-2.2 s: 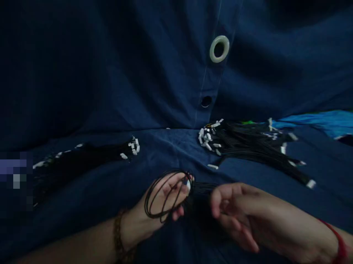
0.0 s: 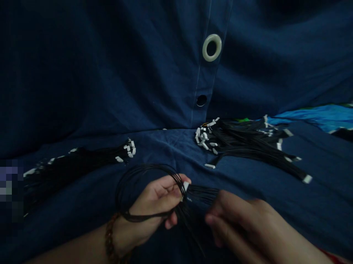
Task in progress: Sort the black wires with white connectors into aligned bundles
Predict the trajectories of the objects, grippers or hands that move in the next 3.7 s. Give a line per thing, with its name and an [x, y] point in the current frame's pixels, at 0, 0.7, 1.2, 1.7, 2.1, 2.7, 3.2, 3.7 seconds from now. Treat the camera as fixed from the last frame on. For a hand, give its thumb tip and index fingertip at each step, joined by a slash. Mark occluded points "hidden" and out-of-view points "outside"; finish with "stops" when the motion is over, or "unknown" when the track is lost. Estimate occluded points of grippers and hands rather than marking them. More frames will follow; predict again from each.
looped black wires with white connector: [179, 197] [180, 201] [180, 203] [181, 205] [189, 211] [179, 194] [177, 190] [180, 192]
left hand: [187, 191]/[189, 182] [192, 200]/[191, 187] [193, 197]/[193, 188] [194, 201]/[193, 190] [197, 203]/[196, 192] [186, 191]/[185, 181] [182, 183]/[182, 176] [183, 183]/[183, 176]
right hand: [209, 215]/[214, 233] [213, 222]/[210, 236] [210, 229]/[208, 240] unknown

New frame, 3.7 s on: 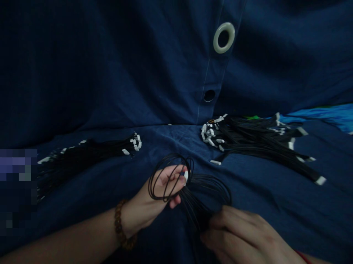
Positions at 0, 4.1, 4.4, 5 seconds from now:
left hand: [189, 176]/[189, 170] [194, 179]/[192, 174] [195, 179]/[192, 173] [197, 181]/[193, 175]
right hand: [215, 243]/[201, 242] [222, 231]/[200, 228] [192, 226]/[189, 222] [198, 208]/[200, 225]

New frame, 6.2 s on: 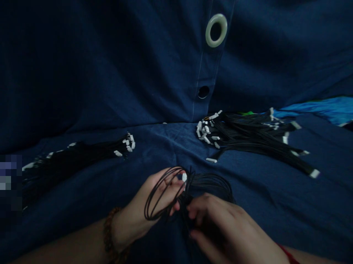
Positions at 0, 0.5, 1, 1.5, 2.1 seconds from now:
right hand: [204, 232]/[189, 221] [212, 224]/[203, 221] unknown

